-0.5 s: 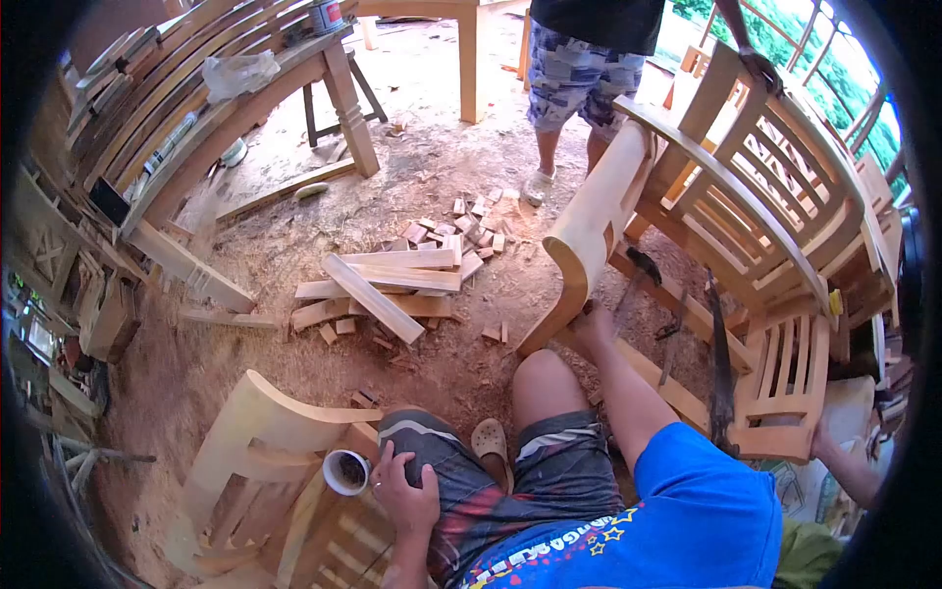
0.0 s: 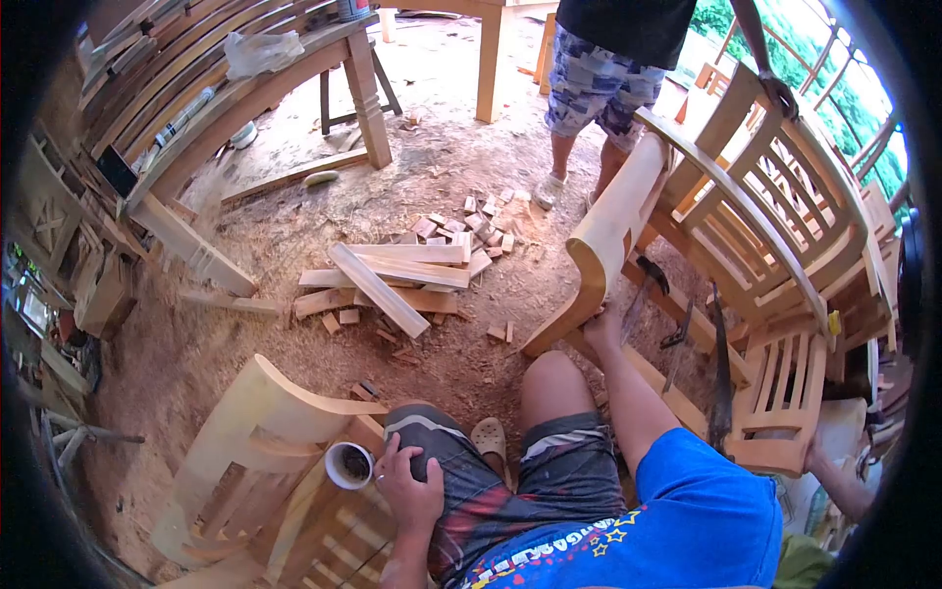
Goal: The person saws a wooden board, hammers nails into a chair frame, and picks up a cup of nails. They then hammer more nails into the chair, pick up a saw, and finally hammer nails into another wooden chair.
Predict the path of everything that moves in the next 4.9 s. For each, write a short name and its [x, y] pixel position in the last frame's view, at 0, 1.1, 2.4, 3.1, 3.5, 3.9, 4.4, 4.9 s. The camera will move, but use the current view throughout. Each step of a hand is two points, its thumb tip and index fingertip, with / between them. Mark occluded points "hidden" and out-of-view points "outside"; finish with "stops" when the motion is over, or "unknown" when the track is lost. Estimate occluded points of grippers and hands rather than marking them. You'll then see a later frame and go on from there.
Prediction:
white cup of nails: [349, 465] [349, 465] [351, 463] [363, 499] [356, 547] [356, 547] [297, 511] [297, 511]
left hand: [433, 465]/[418, 453] [430, 461]/[417, 453] [353, 473]/[345, 465] [359, 511]/[349, 507] [353, 554]/[343, 556] [347, 554]/[338, 553] [324, 544]/[324, 550] [325, 558]/[328, 558]
right hand: [588, 313]/[596, 305] [587, 321]/[591, 309] [563, 366]/[566, 357] [564, 366]/[566, 358] [560, 365]/[562, 356] [559, 365]/[561, 356] [557, 361]/[558, 352] [552, 361]/[554, 350]

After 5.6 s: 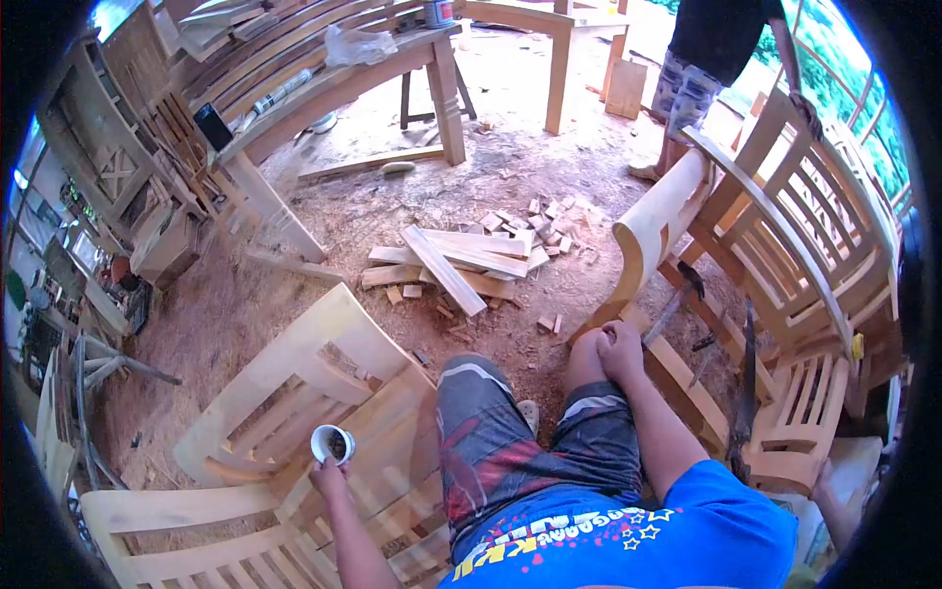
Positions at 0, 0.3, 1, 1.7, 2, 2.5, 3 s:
left hand: [329, 456]/[331, 451] [324, 470]/[328, 468] [333, 450]/[332, 455] [332, 435]/[333, 434] [326, 432]/[322, 427] [332, 412]/[332, 409] [415, 401]/[415, 399]
right hand: [605, 336]/[608, 330] [604, 334]/[607, 329] [598, 332]/[600, 327] [604, 335]/[607, 330] [603, 334]/[606, 330] [607, 335]/[611, 330] [646, 354]/[650, 349]

